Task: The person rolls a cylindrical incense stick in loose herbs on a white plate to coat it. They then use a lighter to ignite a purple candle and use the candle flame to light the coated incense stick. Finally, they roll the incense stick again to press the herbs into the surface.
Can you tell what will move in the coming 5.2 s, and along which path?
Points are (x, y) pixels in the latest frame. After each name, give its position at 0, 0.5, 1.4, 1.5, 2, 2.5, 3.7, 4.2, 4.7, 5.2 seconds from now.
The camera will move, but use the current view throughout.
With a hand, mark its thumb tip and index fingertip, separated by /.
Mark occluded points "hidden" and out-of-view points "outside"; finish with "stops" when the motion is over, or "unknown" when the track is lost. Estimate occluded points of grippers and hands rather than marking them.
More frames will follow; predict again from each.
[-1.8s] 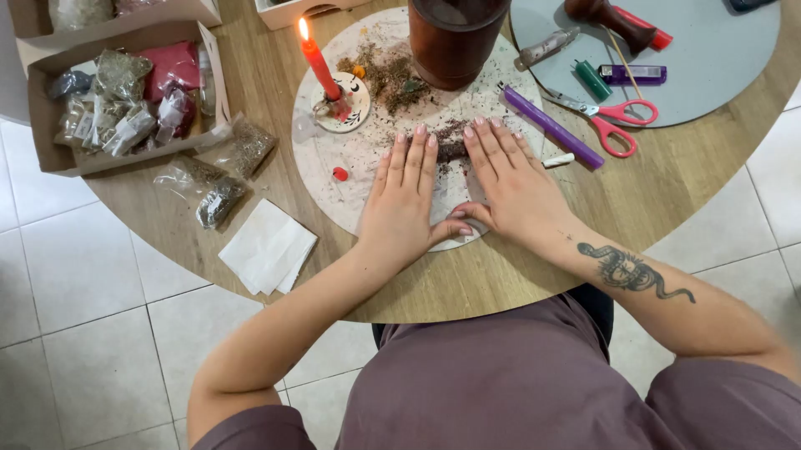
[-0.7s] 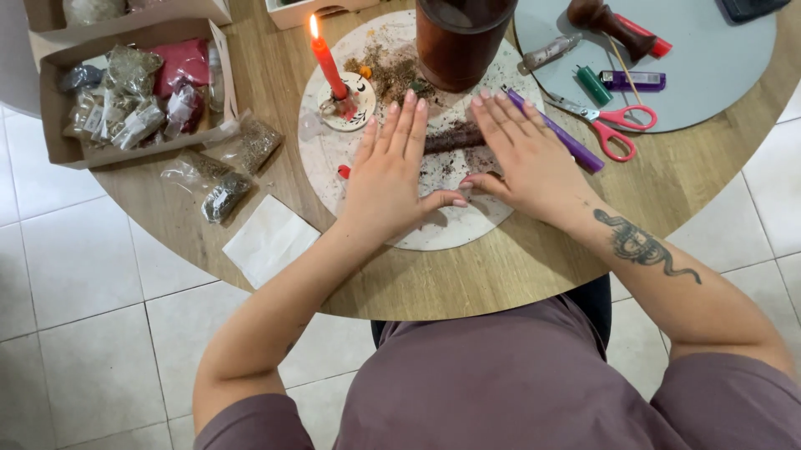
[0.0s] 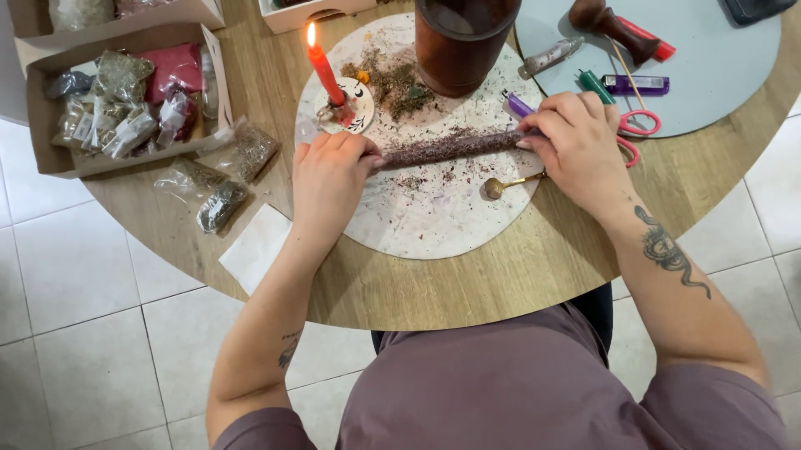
dark herb-coated stick: (447, 149) (448, 153) (312, 133) (303, 144) (316, 149) (335, 151) (343, 158) (364, 158) (366, 159) (371, 167)
left hand: (384, 161)/(370, 158) (384, 167)/(371, 161) (350, 82)/(330, 116) (325, 92)/(303, 122) (303, 109)/(268, 137) (299, 98)/(291, 139) (338, 125)/(309, 139) (354, 118)/(322, 144) (351, 120)/(334, 147) (371, 130)/(340, 154)
right hand: (521, 142)/(527, 129) (522, 141)/(526, 131) (470, 191)/(466, 139) (452, 201)/(445, 145) (427, 219)/(421, 148) (417, 213)/(426, 133) (498, 199)/(483, 138) (494, 202)/(465, 159) (488, 200)/(509, 130) (499, 116)/(495, 116)

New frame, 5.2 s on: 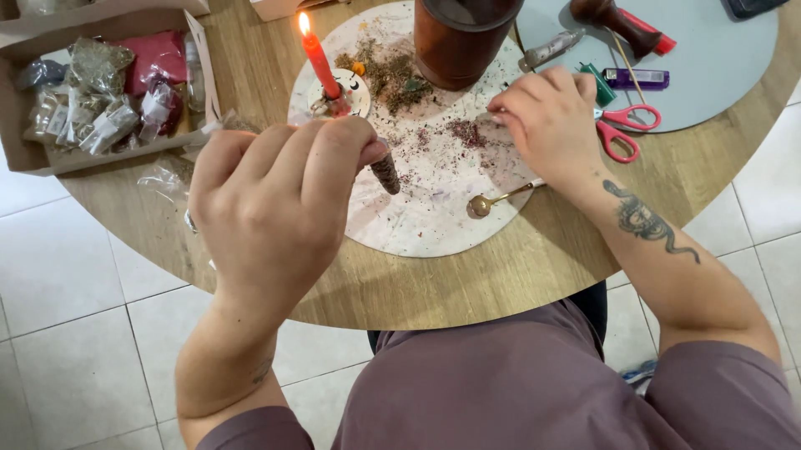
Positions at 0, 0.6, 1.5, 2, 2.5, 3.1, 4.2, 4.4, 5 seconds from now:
dark herb-coated stick: (383, 167) (390, 168) (427, 164) (458, 132) (469, 155) (460, 161) (415, 166) (416, 165) (423, 167)
left hand: (385, 127)/(348, 152) (391, 133)/(354, 157) (430, 124)/(395, 147) (432, 100)/(408, 115) (397, 163)/(386, 160) (403, 191)/(381, 171) (408, 181)/(384, 164) stops
right hand: (501, 110)/(497, 110) (499, 92)/(519, 84) (474, 140)/(470, 117) (468, 179)/(460, 149) (523, 160)/(518, 129) (481, 137)/(467, 115) (412, 162)/(410, 159) (411, 163)/(415, 158) (425, 158)/(425, 158)

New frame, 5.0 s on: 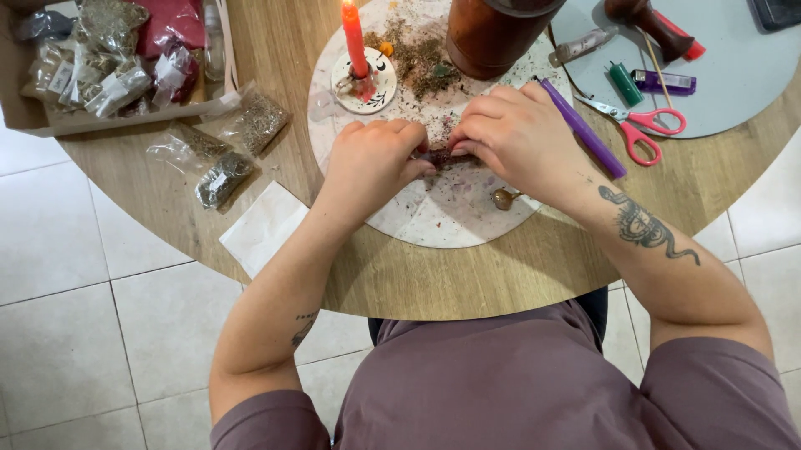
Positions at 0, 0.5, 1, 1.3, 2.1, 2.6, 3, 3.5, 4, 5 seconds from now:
dark herb-coated stick: (451, 155) (463, 153) (466, 153) (468, 153) (476, 151) (479, 150) (477, 151) (444, 154) (480, 152) (482, 151)
right hand: (455, 146)/(455, 146) (471, 146)/(472, 141) (473, 146)/(485, 137) (478, 143)/(491, 138) (493, 137)/(505, 132) (487, 132)/(474, 117) (475, 129)/(483, 127) (436, 153)/(447, 143) (499, 139)/(499, 137) (507, 143)/(518, 132)

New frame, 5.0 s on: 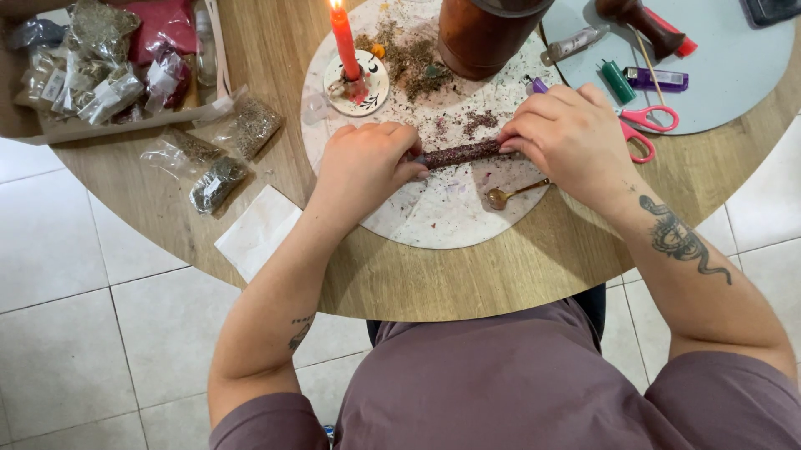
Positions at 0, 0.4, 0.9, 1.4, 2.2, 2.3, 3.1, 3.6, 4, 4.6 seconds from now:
right hand: (500, 143)/(511, 131) (506, 138)/(516, 129) (479, 121)/(483, 114) (472, 129)/(466, 116) (465, 121)/(460, 121) (468, 121)/(472, 112) (519, 131)/(524, 134) (522, 133)/(529, 133) (528, 133)/(534, 133) (530, 134)/(535, 133)

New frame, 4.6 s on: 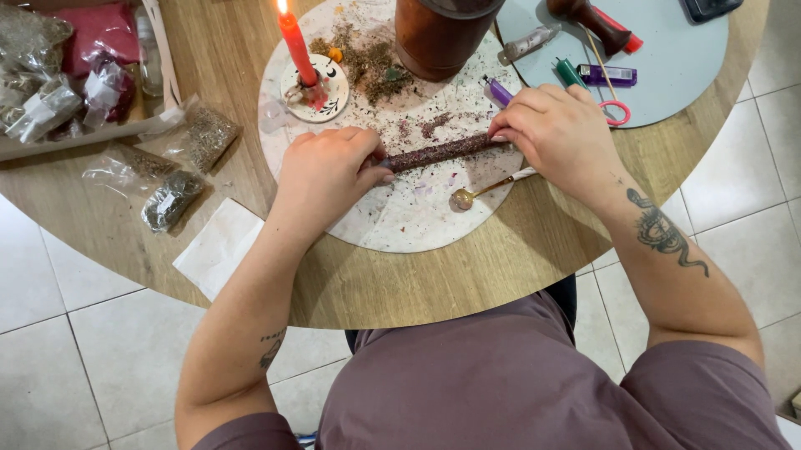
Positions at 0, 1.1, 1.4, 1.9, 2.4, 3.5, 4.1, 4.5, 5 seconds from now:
right hand: (494, 131)/(499, 129) (424, 138)/(405, 117) (417, 141)/(414, 130) (473, 109)/(478, 107) (511, 123)/(512, 122) (519, 119)/(523, 121) (505, 124)/(510, 123) (520, 120)/(523, 120) (439, 145)/(444, 143)

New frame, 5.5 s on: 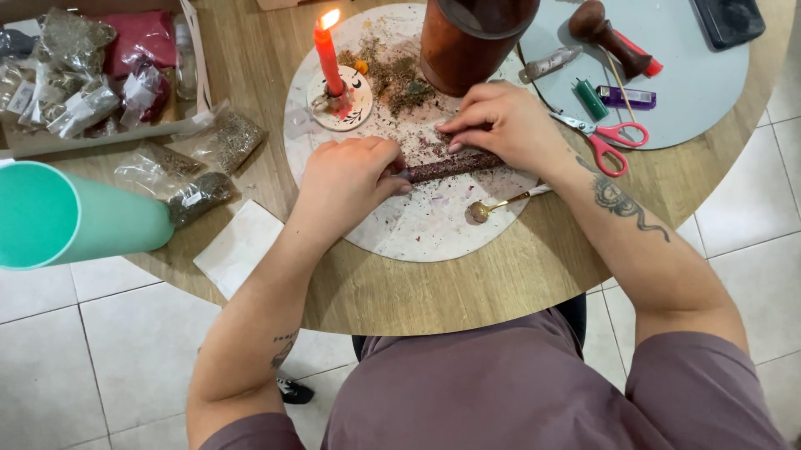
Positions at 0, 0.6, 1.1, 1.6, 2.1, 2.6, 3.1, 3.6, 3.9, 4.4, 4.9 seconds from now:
dark herb-coated stick: (458, 165) (451, 166) (449, 167) (438, 169) (449, 166) (452, 168) (427, 172) (420, 176) (447, 168) (475, 164) (489, 168)
left hand: (409, 188)/(385, 166) (401, 187)/(393, 167) (401, 186)/(392, 168) (401, 188)/(393, 169) (400, 187)/(392, 169) (403, 189)/(394, 169) (401, 189)/(391, 169) (396, 187)/(387, 167) (400, 187)/(393, 167) (418, 183)/(394, 153) (412, 154)/(392, 165)
right hand: (447, 143)/(439, 127) (462, 149)/(469, 142) (455, 157)/(460, 149) (440, 158)/(447, 152) (458, 154)/(465, 150) (462, 158)/(469, 151) (432, 163)/(438, 157) (405, 167)/(412, 161) (452, 145)/(458, 149) (629, 96)/(617, 97) (591, 113)/(590, 102)

